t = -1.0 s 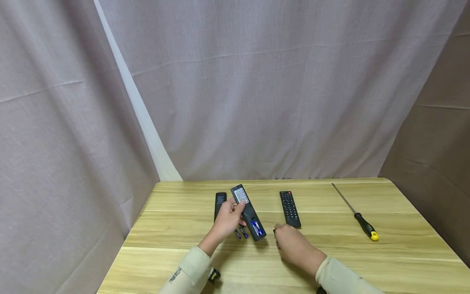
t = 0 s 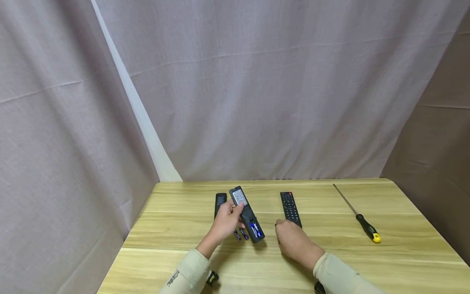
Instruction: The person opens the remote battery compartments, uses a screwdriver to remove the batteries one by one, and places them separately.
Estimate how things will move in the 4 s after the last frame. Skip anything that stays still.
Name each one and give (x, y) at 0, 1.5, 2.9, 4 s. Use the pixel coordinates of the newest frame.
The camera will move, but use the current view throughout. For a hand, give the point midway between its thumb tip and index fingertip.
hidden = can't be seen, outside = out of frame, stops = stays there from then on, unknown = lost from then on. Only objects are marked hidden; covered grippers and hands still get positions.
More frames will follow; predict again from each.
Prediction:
right hand: (289, 235) (288, 233) (307, 232) (358, 219)

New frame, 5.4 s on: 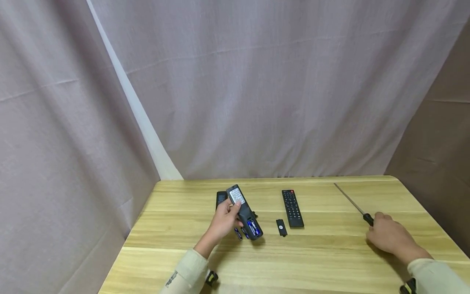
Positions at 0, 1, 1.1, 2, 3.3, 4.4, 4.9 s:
black remote with white label: (245, 212) (245, 208) (244, 207) (242, 195) (238, 194) stops
long screwdriver with black and yellow handle: (363, 214) (356, 208) (354, 207) (313, 214) (299, 224) stops
blue battery: (253, 229) (254, 222) (254, 220) (255, 205) (251, 205) stops
blue battery: (256, 227) (257, 219) (256, 218) (257, 201) (253, 203) (253, 200) (251, 199)
left hand: (250, 201) (248, 197) (247, 197) (246, 188) (244, 191) (242, 190) (239, 190)
right hand: (381, 225) (372, 212) (368, 212) (327, 220) (315, 228) stops

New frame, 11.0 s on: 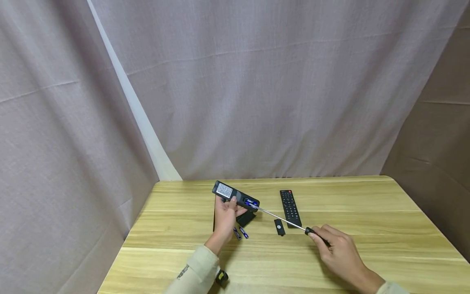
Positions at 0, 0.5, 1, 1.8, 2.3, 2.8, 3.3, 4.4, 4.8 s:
black remote with white label: (236, 197) (238, 197) (240, 196) (242, 196) (242, 195) (245, 196) (248, 195) stops
left hand: (241, 193) (242, 193) (245, 192) (246, 192) (247, 191) (251, 192) (254, 193) stops

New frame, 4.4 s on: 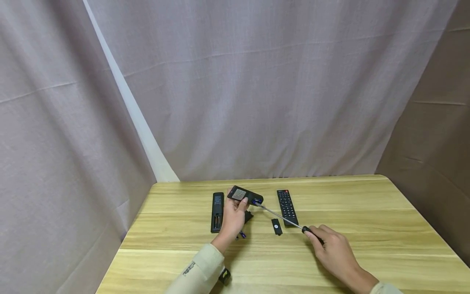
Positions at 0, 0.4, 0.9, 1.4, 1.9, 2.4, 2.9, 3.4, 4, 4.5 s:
black remote with white label: (245, 196) (246, 196) (244, 195) (241, 196) (240, 196) stops
left hand: (252, 193) (253, 194) (251, 193) (246, 192) (245, 194) stops
right hand: (313, 230) (313, 231) (316, 232) (315, 232) (315, 230) (313, 228) (313, 226) (308, 225) (307, 225) (304, 222)

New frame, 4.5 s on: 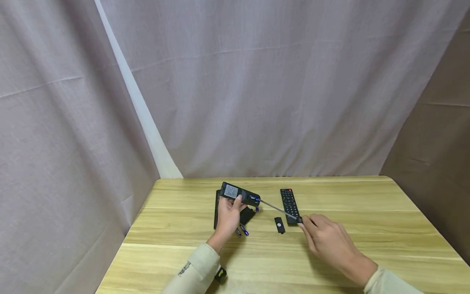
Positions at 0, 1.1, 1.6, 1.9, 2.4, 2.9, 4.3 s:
long screwdriver with black and yellow handle: (295, 218) (298, 217) (300, 221) (300, 224) (301, 226) (307, 230) (310, 226)
blue battery: (254, 198) (253, 197) (253, 199) (254, 200) (256, 203) (261, 208) (269, 221)
right hand: (308, 221) (313, 221) (314, 225) (314, 226) (315, 229) (320, 233) (325, 230)

